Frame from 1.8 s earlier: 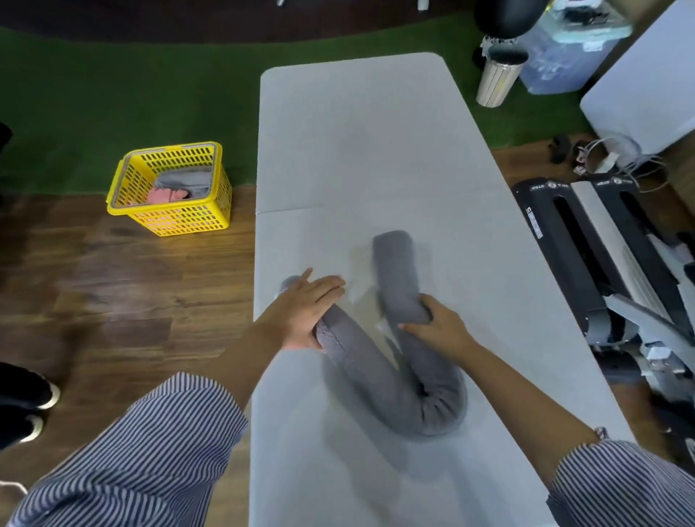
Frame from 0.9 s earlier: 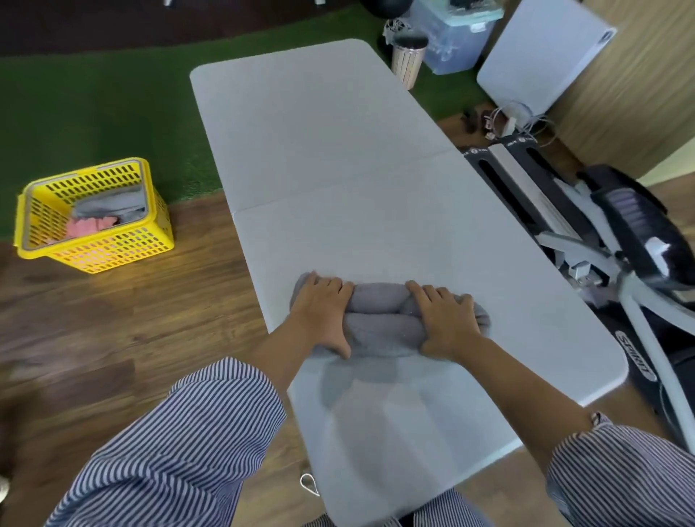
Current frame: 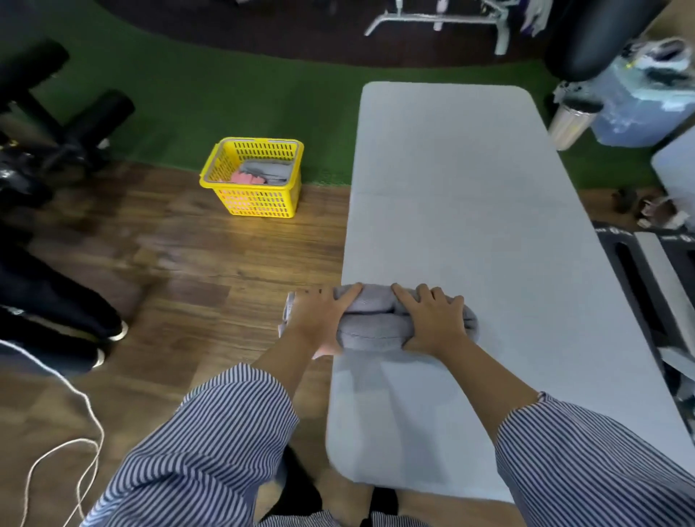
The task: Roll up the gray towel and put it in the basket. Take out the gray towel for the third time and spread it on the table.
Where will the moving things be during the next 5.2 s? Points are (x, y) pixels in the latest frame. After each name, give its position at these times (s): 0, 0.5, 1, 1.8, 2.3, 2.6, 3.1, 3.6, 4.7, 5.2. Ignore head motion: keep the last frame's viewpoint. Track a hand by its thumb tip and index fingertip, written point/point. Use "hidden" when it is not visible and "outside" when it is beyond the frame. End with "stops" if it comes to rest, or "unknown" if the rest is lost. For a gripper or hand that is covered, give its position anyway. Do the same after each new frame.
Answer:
rolled gray towel: (376, 316) (195, 260) (191, 185) (208, 103) (234, 108) (259, 143) (266, 160) (258, 160) stops
large gray towel: (277, 180) (277, 180) (277, 180) (277, 180) (277, 180) (277, 180) (277, 180) (272, 191) (248, 112) outside
left hand: (338, 340)/(353, 276) (174, 290)/(179, 225) (175, 205)/(179, 156) (193, 122)/(196, 97) (220, 125)/(227, 111) (251, 152)/(251, 134) (260, 167)/(258, 155) (269, 185)/(271, 182) (250, 99)/(251, 96) outside
right hand: (397, 337)/(389, 281) (229, 282)/(221, 228) (219, 200)/(214, 159) (225, 118)/(232, 96) (243, 120)/(253, 108) (269, 151)/(275, 137) (276, 167)/(280, 152) (276, 184)/(279, 185) (252, 78)/(249, 78) outside

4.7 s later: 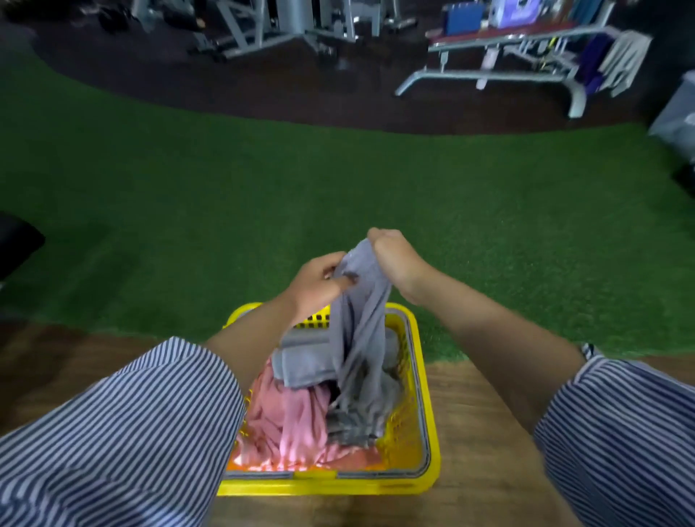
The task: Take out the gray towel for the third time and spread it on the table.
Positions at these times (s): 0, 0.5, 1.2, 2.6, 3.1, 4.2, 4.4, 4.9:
large gray towel: (361, 342) hidden hidden hidden hidden hidden hidden outside
left hand: (352, 283)/(356, 276) outside unknown

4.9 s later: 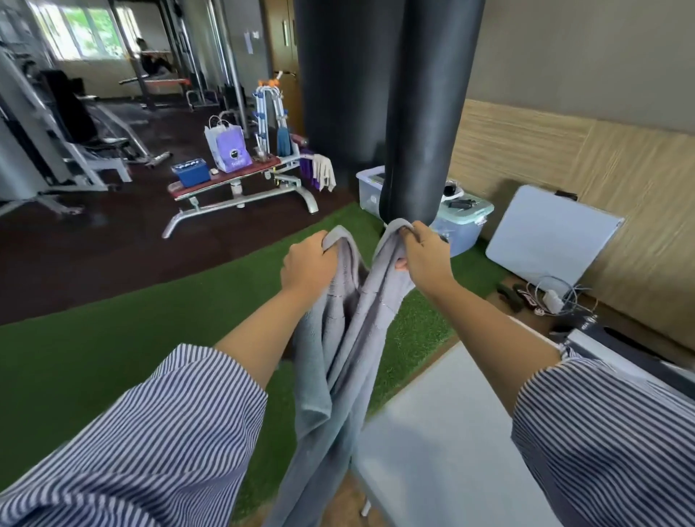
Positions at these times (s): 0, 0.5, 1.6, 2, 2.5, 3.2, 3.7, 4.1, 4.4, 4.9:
large gray towel: (337, 353) (329, 191) (483, 305) (528, 374) (618, 468) outside outside hidden hidden hidden
left hand: (325, 238)/(322, 257) (269, 95)/(269, 101) (400, 321)/(387, 333) (426, 416)/(405, 443) outside outside unknown
right hand: (405, 227)/(405, 244) (421, 105)/(415, 117) (604, 258)/(600, 256) (652, 346)/(645, 349) outside outside outside outside outside outside

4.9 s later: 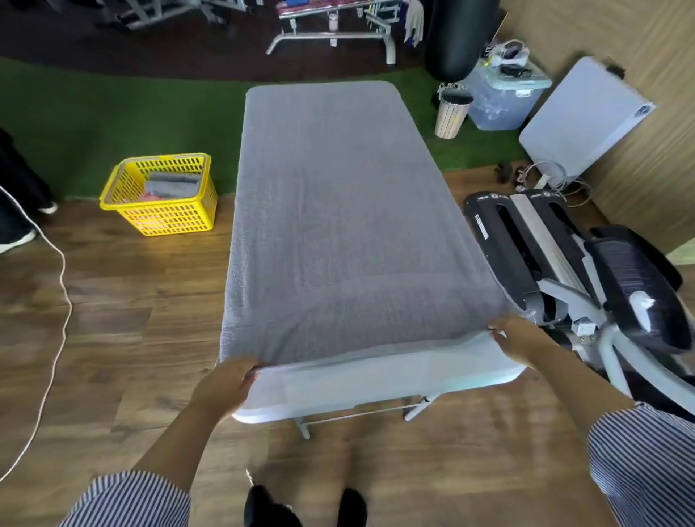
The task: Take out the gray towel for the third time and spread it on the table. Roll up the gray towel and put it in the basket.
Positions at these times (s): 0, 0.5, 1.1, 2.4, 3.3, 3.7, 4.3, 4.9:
large gray towel: (342, 223) (345, 230) (348, 236) (367, 233) (359, 231) stops
left hand: (253, 369)/(259, 367) (243, 381)/(250, 375) (242, 403)/(248, 398) (232, 404)/(235, 401) (227, 406)/(239, 393) (237, 398)/(249, 386) (227, 408)/(244, 385) (249, 395)/(254, 380)
right hand: (495, 330)/(489, 326) (513, 344)/(505, 340) (520, 362)/(513, 368) (520, 360)/(521, 357) (530, 368)/(519, 361) (523, 364)/(511, 356) (517, 360)/(516, 361) (518, 360)/(506, 346)

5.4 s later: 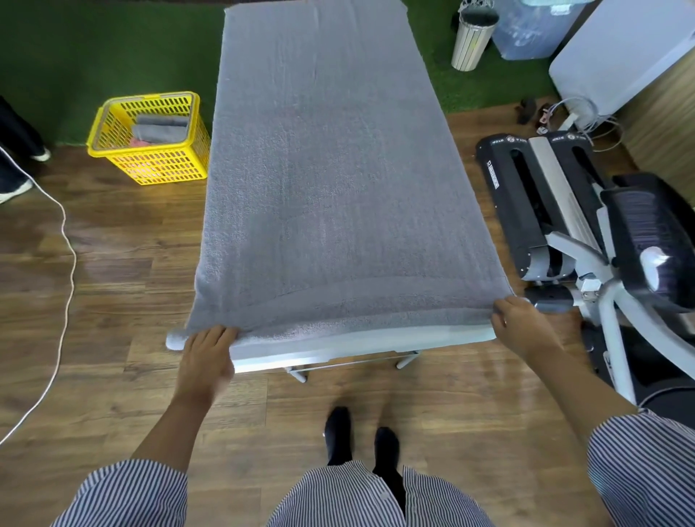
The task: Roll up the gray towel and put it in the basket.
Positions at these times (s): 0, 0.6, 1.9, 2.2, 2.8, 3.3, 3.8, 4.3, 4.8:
left hand: (214, 355)/(230, 338) (225, 348)/(225, 337) (210, 356)/(236, 329) (218, 337)/(226, 327) (226, 328)/(227, 334) (229, 340)/(235, 322) (231, 333)/(235, 320) (211, 344)/(226, 321) (221, 342)/(214, 334)
right hand: (502, 318)/(503, 321) (501, 321)/(492, 303) (500, 321)/(501, 326) (511, 321)/(502, 314) (503, 319)/(492, 319) (502, 326)/(488, 308) (503, 314)/(498, 315) (499, 317)/(487, 301) (500, 312)/(494, 311)

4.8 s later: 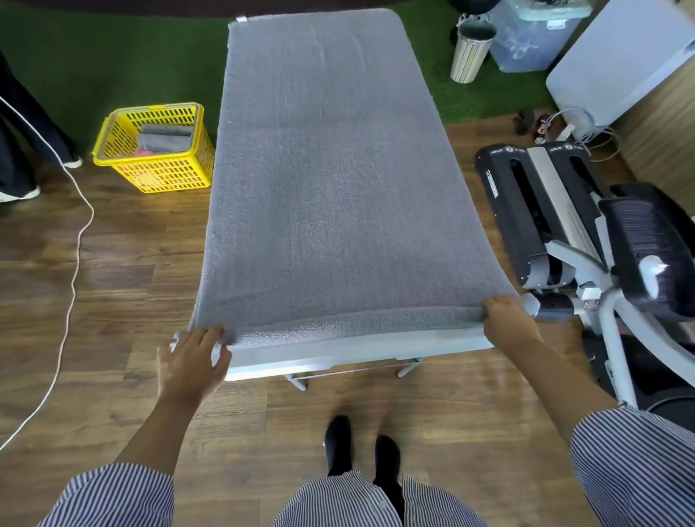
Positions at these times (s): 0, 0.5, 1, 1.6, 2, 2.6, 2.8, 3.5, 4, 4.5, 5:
large gray towel: (335, 179) (326, 182) (290, 180) (273, 184) (281, 184) (280, 183) (284, 183) (287, 183) (297, 183) (330, 176) (343, 179)
left hand: (223, 349)/(217, 340) (226, 351)/(223, 345) (194, 334)/(194, 337) (181, 340)/(185, 325) (186, 350)/(191, 356) (187, 360)/(188, 340) (184, 366)/(191, 349) (186, 356)/(192, 350) (207, 359)/(211, 347) (206, 357)/(221, 338) (214, 342)/(214, 342)
right hand: (500, 319)/(494, 318) (329, 339)/(322, 318) (231, 350)/(228, 345) (237, 347)/(228, 341) (234, 347)/(226, 341) (236, 347)/(226, 341) (236, 348)/(226, 341) (232, 348)/(225, 343) (254, 343)/(248, 328) (455, 340)/(433, 308) (472, 324)/(472, 326)

